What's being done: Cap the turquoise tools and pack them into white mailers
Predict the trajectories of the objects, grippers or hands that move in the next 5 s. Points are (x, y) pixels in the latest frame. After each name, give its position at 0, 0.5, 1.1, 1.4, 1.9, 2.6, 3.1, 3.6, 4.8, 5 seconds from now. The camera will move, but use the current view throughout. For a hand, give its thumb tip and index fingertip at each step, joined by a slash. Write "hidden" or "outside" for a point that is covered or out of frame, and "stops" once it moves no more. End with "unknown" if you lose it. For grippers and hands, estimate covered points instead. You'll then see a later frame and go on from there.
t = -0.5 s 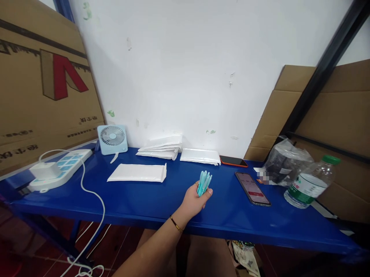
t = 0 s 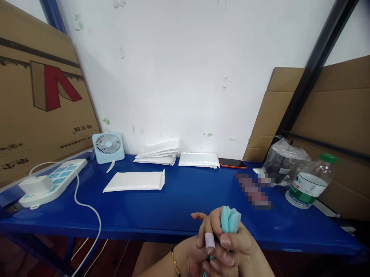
bundle of turquoise tools: (228, 227) (245, 227) (224, 200) (220, 187) (210, 153) hidden hidden hidden hidden hidden
white padded mailer: (136, 182) (136, 182) (146, 181) (184, 187) (187, 180) (192, 179) (188, 192) (155, 141) (164, 143) (164, 143)
white padded mailer: (199, 158) (199, 158) (199, 158) (199, 158) (199, 158) (199, 158) (199, 158) (199, 158) (210, 166) (206, 168)
left hand: (234, 267)/(220, 260) outside/(223, 258) (146, 189)/(156, 177) (178, 192)/(185, 184) (190, 183)/(198, 168) (197, 174)/(195, 160) (194, 183)/(200, 174) (136, 159)/(131, 154) (203, 179)/(198, 154) (197, 172)/(209, 155)
right hand: (225, 239)/(217, 234) (247, 249)/(238, 244) (228, 179)/(230, 189) (228, 172)/(226, 179) (195, 156)/(197, 158) (195, 148)/(198, 147) (194, 167)/(207, 162) (174, 129)/(177, 132) (221, 162)/(229, 153) (240, 167)/(240, 164)

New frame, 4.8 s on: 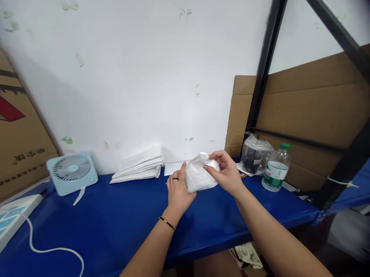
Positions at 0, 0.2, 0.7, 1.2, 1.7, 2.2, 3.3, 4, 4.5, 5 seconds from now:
white padded mailer: (197, 174) (193, 176) (180, 172) (162, 181) (129, 174) (132, 206) (123, 213) stops
turquoise razor tool: hidden hidden hidden hidden hidden hidden hidden (186, 183) (176, 178) (181, 175)
left hand: (192, 188)/(183, 162) (185, 181)/(194, 162) (187, 168)/(190, 168) (159, 184)/(170, 174) (126, 184)/(144, 166) (151, 210)/(157, 182) (170, 181)/(169, 185) (182, 188)/(181, 190) (173, 185)/(172, 186) (179, 190)/(175, 194)
right hand: (207, 168)/(212, 158) (224, 169)/(223, 165) (205, 181)/(203, 182) (209, 172)/(206, 177) (205, 173)/(202, 178) (208, 185)/(204, 175) (191, 180)/(193, 184) (202, 187)/(203, 185) (197, 182)/(199, 181) (192, 187)/(192, 186)

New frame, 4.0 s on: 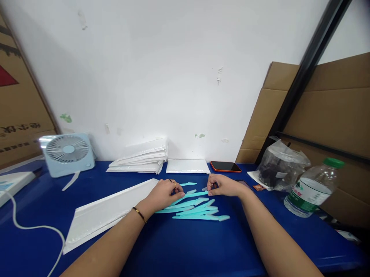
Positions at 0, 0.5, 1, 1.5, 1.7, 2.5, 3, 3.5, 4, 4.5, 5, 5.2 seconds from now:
turquoise razor tool: (193, 195) (180, 184) (188, 182) stops
turquoise razor tool: (176, 200) (176, 200) (183, 195) (187, 190) (186, 188) (188, 183) (188, 188) (181, 187) hidden hidden hidden hidden
turquoise razor tool: (173, 210) (173, 210) (173, 210) (173, 210) (173, 210) (173, 210) (173, 210) (173, 210) (173, 210) (173, 210) (181, 204) (184, 197)
left hand: (185, 194)/(183, 195) (174, 186)/(173, 187) (180, 194)/(175, 197) (184, 190)/(181, 192) (184, 186)/(180, 191) (185, 186)/(181, 187) (184, 186)/(181, 187) (181, 188)/(181, 183) (177, 187)/(176, 186) (180, 196)/(177, 199) (175, 208)/(172, 207) (177, 196)/(174, 198)
right hand: (209, 195)/(209, 192) (203, 188)/(205, 186) (196, 193)/(196, 191) (197, 188)/(199, 187) (195, 185)/(194, 184) (200, 177)/(200, 177) (199, 186)/(199, 186) (206, 200)/(205, 196) (206, 187)/(206, 187) (202, 198)/(203, 196) (196, 201)/(197, 199) (198, 196)/(199, 196)

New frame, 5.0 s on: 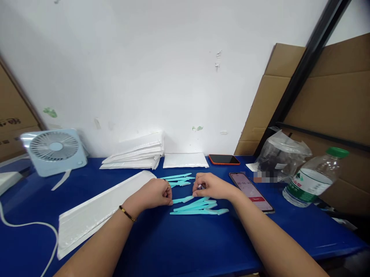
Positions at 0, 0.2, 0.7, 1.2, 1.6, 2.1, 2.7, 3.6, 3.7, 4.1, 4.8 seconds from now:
turquoise razor tool: (178, 201) (180, 194) (182, 191) (182, 191) (182, 191) (182, 191) (182, 191) hidden hidden hidden hidden
turquoise razor tool: (194, 204) (194, 204) (192, 195) (185, 184) hidden hidden hidden hidden hidden hidden hidden
turquoise razor tool: hidden hidden (194, 206) (194, 206) (195, 204) (180, 183) hidden hidden hidden hidden hidden
turquoise razor tool: hidden hidden (198, 208) (198, 208) (198, 208) (198, 208) (198, 208) (180, 194) hidden hidden hidden
turquoise razor tool: (199, 212) (199, 212) (199, 212) (199, 212) (199, 212) (199, 212) (199, 212) (199, 212) (196, 217) (192, 188) hidden
left hand: (172, 204)/(169, 204) (174, 192)/(171, 193) (184, 194)/(182, 193) (177, 185)/(175, 188) (187, 199)/(183, 198) (175, 188)/(173, 188) (174, 189)/(172, 187) (183, 203)/(180, 194) (191, 218)/(188, 210) (181, 190)/(178, 193) (177, 178)/(177, 183)
right hand: (194, 196)/(195, 194) (196, 191)/(197, 191) (207, 198)/(206, 195) (203, 183)/(204, 184) (211, 198)/(210, 194) (208, 184)/(209, 183) (209, 185)/(211, 182) (209, 182)/(211, 182) (209, 185)/(211, 186) (206, 187)/(205, 185) (203, 167)/(204, 174)

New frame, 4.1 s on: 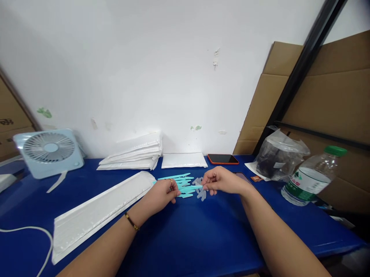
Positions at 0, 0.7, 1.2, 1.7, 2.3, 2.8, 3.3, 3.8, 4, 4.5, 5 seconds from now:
left hand: (180, 191)/(177, 194) (175, 178)/(176, 183) (179, 182)/(180, 185) (182, 196)/(184, 189) (174, 189)/(176, 188) (171, 187)/(172, 189) (175, 182)/(175, 186) (174, 186)/(176, 186) (172, 187)/(172, 189) (170, 190)/(170, 192) (171, 185)/(171, 189)
right hand: (205, 187)/(204, 186) (201, 167)/(202, 174) (192, 187)/(194, 190) (206, 176)/(204, 178) (204, 190)/(201, 188) (200, 180)/(199, 178) (197, 183)/(195, 181) (200, 181)/(197, 182) (204, 184)/(198, 185) (206, 191)/(205, 191) (203, 183)/(203, 184)

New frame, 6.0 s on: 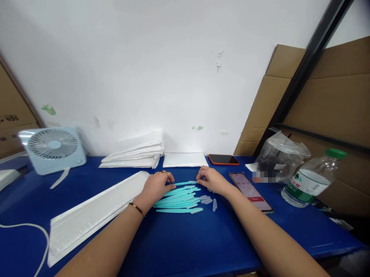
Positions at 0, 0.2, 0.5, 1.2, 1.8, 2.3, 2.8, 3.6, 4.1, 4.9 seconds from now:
clear plastic cap: hidden hidden hidden hidden (210, 211) (210, 211) (209, 210) (201, 185) hidden hidden
left hand: (174, 185)/(173, 183) (177, 184)/(174, 180) (176, 181)/(174, 178) (180, 185)/(180, 186) (178, 181)/(178, 182) (179, 179)/(179, 182) (179, 192)/(178, 190) (179, 186)/(177, 187) (179, 201)/(178, 197) (181, 186)/(177, 187)
right hand: (200, 181)/(199, 182) (199, 185)/(197, 185) (198, 187)/(196, 185) (199, 182)/(198, 184) (203, 176)/(201, 172) (196, 174)/(193, 171) (213, 219)/(207, 213) (200, 187)/(200, 186) (218, 211)/(212, 206) (205, 184)/(205, 183)

